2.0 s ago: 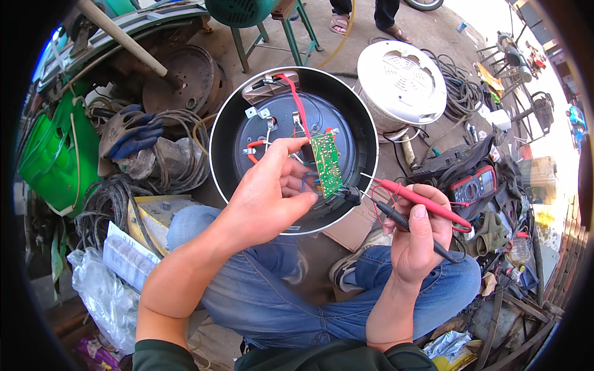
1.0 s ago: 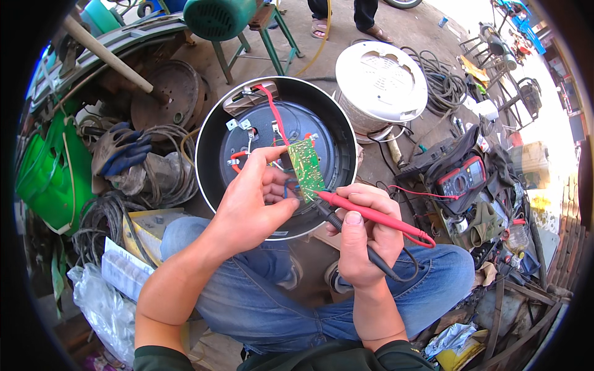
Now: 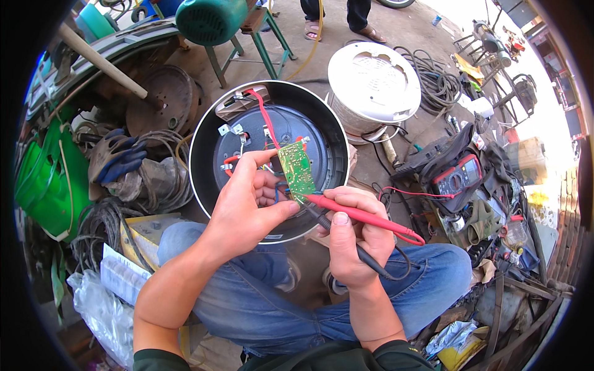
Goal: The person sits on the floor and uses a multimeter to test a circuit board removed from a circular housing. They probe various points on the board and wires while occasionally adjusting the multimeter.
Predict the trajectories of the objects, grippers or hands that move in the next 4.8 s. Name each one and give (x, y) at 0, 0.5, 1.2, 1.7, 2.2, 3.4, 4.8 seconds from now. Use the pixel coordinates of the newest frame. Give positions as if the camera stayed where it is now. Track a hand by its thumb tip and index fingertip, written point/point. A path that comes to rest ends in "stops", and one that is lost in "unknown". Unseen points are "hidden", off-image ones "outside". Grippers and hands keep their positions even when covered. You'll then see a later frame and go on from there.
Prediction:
small green and tan circuit board: (297, 172) (294, 170) (277, 167) (275, 167) (287, 169) (285, 170) (282, 171)
red and black multimeter probes: (355, 229) (353, 228) (340, 216) (332, 209) (346, 214) (360, 202) (343, 198)
left hand: (295, 205)/(276, 156) (290, 204)/(275, 155) (271, 200)/(260, 151) (272, 201)/(259, 151) (287, 204)/(271, 153) (282, 202)/(267, 154) (278, 196)/(266, 152)
right hand: (333, 217)/(338, 196) (328, 215)/(330, 197) (317, 204)/(318, 188) (317, 197)/(313, 185) (335, 200)/(330, 188) (359, 194)/(354, 177) (334, 189)/(329, 175)

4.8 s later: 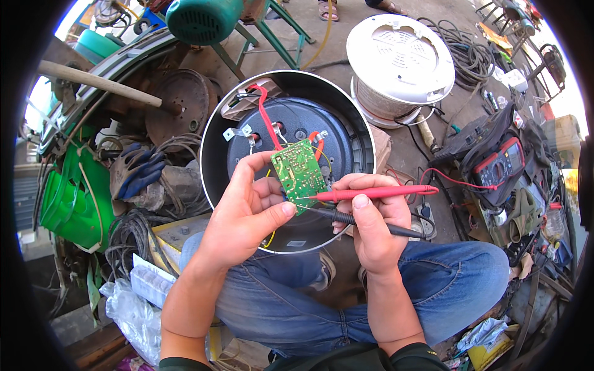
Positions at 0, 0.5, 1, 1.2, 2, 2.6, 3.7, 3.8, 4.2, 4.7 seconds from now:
red and black multimeter probes: (369, 206) (369, 205) (370, 205) (369, 204) (369, 205) (365, 202) (374, 227) (369, 231) (372, 238) (370, 246)
right hand: (358, 196)/(352, 179) (359, 196)/(353, 178) (359, 196)/(353, 178) (359, 196)/(353, 178) (357, 196)/(350, 179) (352, 193)/(347, 177) (355, 214)/(358, 195) (352, 219)/(355, 200) (353, 226)/(357, 204) (343, 229)/(351, 208)

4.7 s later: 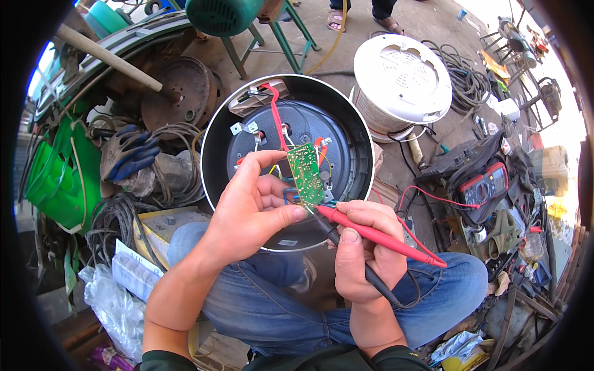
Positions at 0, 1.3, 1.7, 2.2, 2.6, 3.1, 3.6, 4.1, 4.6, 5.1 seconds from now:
small green and tan circuit board: (306, 176) (293, 171) (291, 177) (296, 175) (298, 174) (309, 170) (287, 159) (258, 168) (228, 152) (221, 144)
red and black multimeter probes: (367, 248) (362, 246) (428, 235) (404, 229) (403, 229) (406, 229) (367, 209) (326, 208) (343, 210) (346, 208)
left hand: (302, 211)/(285, 157) (291, 205)/(271, 152) (298, 213)/(275, 158) (298, 210)/(282, 160) (306, 207)/(285, 156) (308, 210)/(289, 155) (290, 211)/(268, 134) (270, 214)/(253, 157) (202, 184)/(253, 149) (180, 172)/(252, 147)
right hand: (342, 230)/(352, 211) (337, 223)/(347, 207) (421, 223)/(425, 205) (394, 222)/(396, 207) (394, 222)/(394, 208) (396, 222)/(395, 207) (345, 198)/(338, 181) (289, 221)/(276, 171) (317, 203)/(305, 186) (317, 209)/(305, 196)

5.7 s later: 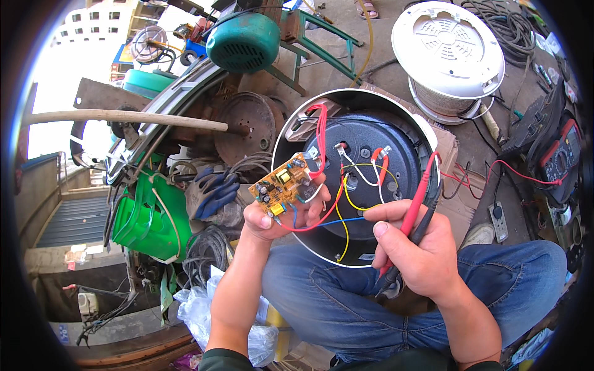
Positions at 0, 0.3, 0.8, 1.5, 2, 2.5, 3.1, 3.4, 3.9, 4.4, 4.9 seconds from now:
small green and tan circuit board: (282, 184) (284, 193) (308, 194) (330, 189) (331, 185) (330, 183) (341, 191) (351, 193) (352, 192) (348, 192) (333, 192)
red and black multimeter probes: (410, 223) (410, 223) (403, 227) (443, 282) (476, 254) (472, 258) (466, 249) (452, 258) (446, 256) (440, 257) (425, 250)
left hand: (261, 226)/(321, 173) (270, 233)/(321, 174) (299, 245)/(322, 183) (351, 239)/(322, 167) (332, 225)/(329, 171) (322, 220)/(325, 169) (363, 227)/(326, 169) (372, 226)/(332, 173) (372, 224)/(330, 169) (368, 224)/(328, 170) (344, 219)/(311, 172)
right hand: (379, 229)/(368, 217) (377, 230)/(367, 219) (373, 232)/(363, 221) (466, 258)/(429, 271) (506, 237)/(477, 215) (486, 253)/(467, 212) (472, 247)/(472, 211) (444, 256)/(451, 227) (435, 251)/(443, 226) (428, 252)/(436, 228) (409, 247)/(411, 222)

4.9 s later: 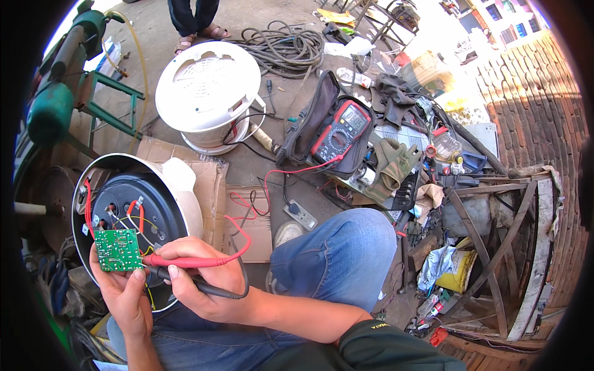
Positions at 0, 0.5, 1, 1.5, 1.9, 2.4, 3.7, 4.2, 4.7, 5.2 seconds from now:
small green and tan circuit board: (119, 250) (119, 250) (124, 249) (127, 245) (129, 244) (131, 243) (130, 246) (131, 250) (132, 251) (119, 262)
red and black multimeter probes: (188, 271) (189, 270) (191, 272) (200, 264) (197, 261) (200, 260) (215, 265) (212, 248) (195, 260) (181, 270)
left hand: (135, 271)/(100, 238) (135, 270)/(100, 236) (148, 273)/(108, 233) (151, 274)/(106, 228) (150, 273)/(107, 225) (150, 272)/(110, 225) (147, 276)/(106, 224) (147, 279)/(107, 227) (147, 281)/(108, 227) (138, 294)/(99, 239)
right hand: (174, 273)/(162, 253) (175, 272)/(162, 253) (187, 267)/(179, 249) (192, 264)/(185, 242) (193, 258)/(184, 237) (194, 256)/(183, 235) (213, 245)/(212, 248) (189, 252)/(179, 239) (172, 276)/(163, 236) (157, 285)/(148, 255)

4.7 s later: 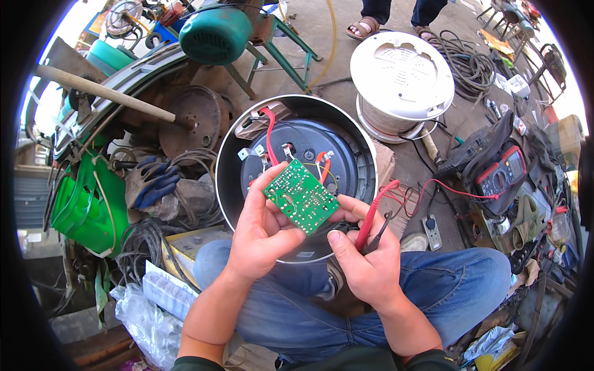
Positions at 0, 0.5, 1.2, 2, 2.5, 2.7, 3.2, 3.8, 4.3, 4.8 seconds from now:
small green and tan circuit board: (302, 197) (279, 201) (274, 199) (248, 206) (239, 203) (238, 204) (241, 206) (250, 197) (252, 193) (255, 192)
red and black multimeter probes: (367, 234) (352, 237) (300, 280) (351, 285) (446, 200) (423, 194) (419, 198) (431, 194) (314, 204) (307, 208)
left hand: (306, 232)/(280, 163) (286, 240)/(261, 169) (248, 190)/(258, 173) (208, 176)/(254, 170) (208, 174)/(248, 170) (213, 175)/(252, 177) (211, 176)/(251, 174) (231, 163)/(266, 170) (244, 156)/(270, 165) (247, 154)/(272, 164)
right hand: (333, 238)/(344, 198) (319, 241)/(318, 207) (283, 272)/(273, 243) (323, 278)/(312, 272) (485, 191)/(454, 183) (454, 178)/(425, 177) (426, 176)/(405, 178) (438, 185)/(428, 156) (291, 198)/(287, 181) (282, 201)/(279, 184)

